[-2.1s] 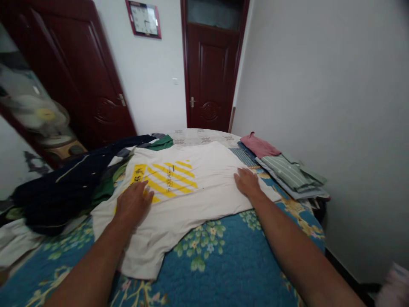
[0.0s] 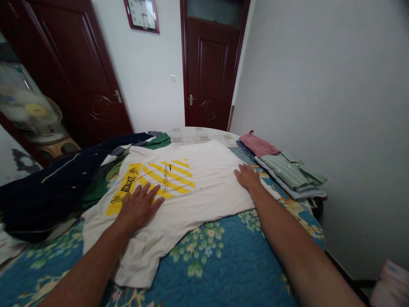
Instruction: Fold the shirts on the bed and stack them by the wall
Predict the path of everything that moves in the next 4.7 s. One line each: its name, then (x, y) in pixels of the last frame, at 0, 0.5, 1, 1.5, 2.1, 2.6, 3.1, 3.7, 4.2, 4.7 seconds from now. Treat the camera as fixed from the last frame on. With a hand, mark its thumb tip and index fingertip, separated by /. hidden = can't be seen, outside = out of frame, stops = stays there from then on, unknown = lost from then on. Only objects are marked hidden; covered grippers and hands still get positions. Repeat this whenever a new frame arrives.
left hand: (160, 199)/(159, 187) (159, 199)/(158, 186) (158, 200)/(157, 188) (160, 201)/(159, 188) (162, 199)/(159, 187) (177, 212)/(176, 190) (205, 250)/(214, 225) (178, 220)/(182, 210) (176, 227)/(179, 207) (155, 267)/(160, 236)
right hand: (236, 171)/(239, 166) (226, 172)/(225, 165) (222, 159)/(224, 155) (227, 154)/(228, 152) (227, 169)/(227, 164) (238, 196)/(236, 183) (221, 227)/(211, 208) (202, 213)/(195, 201) (205, 222)/(193, 212) (224, 231)/(215, 217)

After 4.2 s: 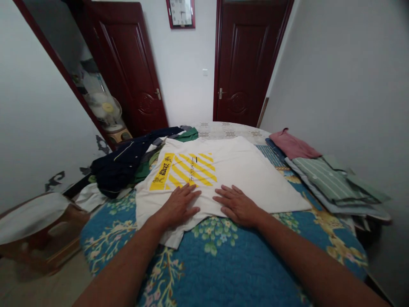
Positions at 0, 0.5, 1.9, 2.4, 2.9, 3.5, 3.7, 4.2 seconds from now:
left hand: (198, 209)/(202, 193) (181, 235)/(185, 213) (173, 230)/(178, 215) (171, 231)/(178, 215) (165, 231)/(173, 218) (165, 228)/(175, 219) (167, 226)/(175, 217) (168, 224)/(176, 216)
right hand: (223, 211)/(213, 200) (240, 223)/(232, 209) (302, 206)/(295, 202) (298, 205)/(297, 204) (298, 203)/(297, 205) (296, 204)/(296, 203) stops

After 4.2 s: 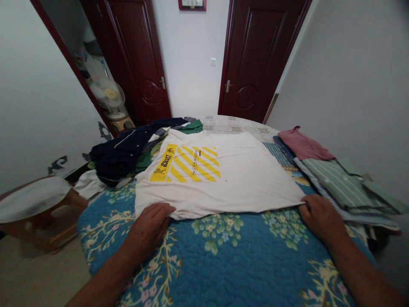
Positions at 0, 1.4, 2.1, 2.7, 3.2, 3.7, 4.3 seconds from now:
white T-shirt with yellow print: (213, 172) (213, 172) (212, 174) (211, 167) (215, 156) (214, 155) (216, 180)
left hand: (167, 217)/(175, 210) (168, 217)/(175, 210) (151, 225)/(167, 216) (164, 167)/(168, 168) (162, 159)/(157, 157) (153, 161)/(154, 163) (138, 208)/(144, 201)
right hand: (301, 203)/(301, 204) (303, 201)/(302, 202) (317, 214)/(311, 210) unknown

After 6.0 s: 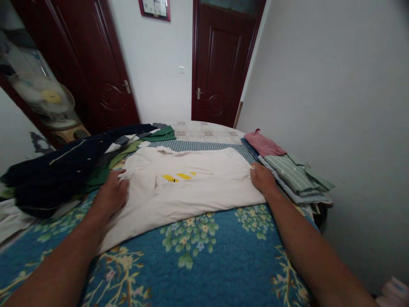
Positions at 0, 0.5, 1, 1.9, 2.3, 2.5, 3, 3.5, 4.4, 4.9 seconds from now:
left hand: (128, 179)/(126, 172) (120, 187)/(121, 180) (96, 200)/(105, 189) (92, 226)/(88, 230) unknown
right hand: (252, 170)/(252, 165) (240, 178)/(238, 172) (239, 186)/(237, 177) (245, 189)/(246, 181) (253, 186)/(254, 179) (241, 185)/(240, 176) (229, 187)/(230, 176) (249, 176)/(255, 170) (247, 184)/(255, 178) (249, 183)/(252, 177)

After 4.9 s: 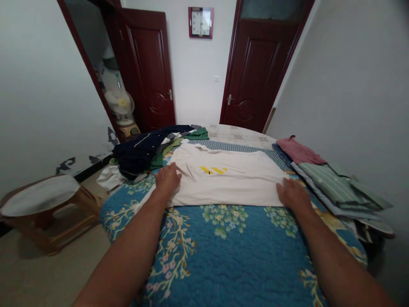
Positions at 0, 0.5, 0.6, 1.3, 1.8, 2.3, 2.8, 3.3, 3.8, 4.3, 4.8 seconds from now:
white T-shirt with yellow print: (220, 176) (224, 174) (224, 174) (225, 172) (226, 174) (226, 174) (225, 175) (225, 174) (226, 174) (229, 174) (226, 173)
left hand: (179, 174)/(176, 166) (176, 172)/(177, 171) (177, 172)/(177, 170) (178, 170)/(177, 164) (178, 161)/(178, 160) (186, 171)/(188, 158) (188, 177)/(193, 165) (189, 178)/(193, 166) (188, 178)/(192, 165) (182, 173)/(184, 163) (181, 178)/(181, 175)
right hand: (278, 185)/(282, 180) (210, 195)/(204, 187) (202, 192)/(197, 185) (205, 182)/(200, 178) (204, 183)/(200, 176) (205, 180)/(202, 170) (201, 182)/(196, 175) (201, 182)/(197, 179) (202, 179)/(198, 178) (215, 170)/(210, 169) (216, 175)/(218, 181)

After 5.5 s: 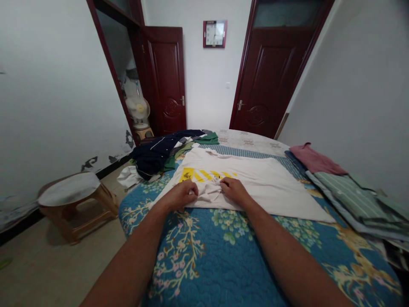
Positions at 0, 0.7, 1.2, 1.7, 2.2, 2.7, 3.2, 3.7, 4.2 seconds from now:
left hand: (197, 197)/(198, 197) (205, 204)/(204, 206) (181, 192)/(187, 186) (177, 183)/(180, 181) (168, 180)/(172, 180) (167, 193)/(170, 190) (176, 184)/(181, 174) (177, 188)/(180, 187) (195, 187)/(198, 183)
right hand: (222, 184)/(219, 186) (225, 184)/(220, 181) (223, 179)/(221, 174) (219, 175)/(215, 174) (217, 178)/(215, 176) (217, 178)/(215, 175) (218, 178)/(215, 175) (221, 178)/(215, 176) (223, 177)/(218, 172)

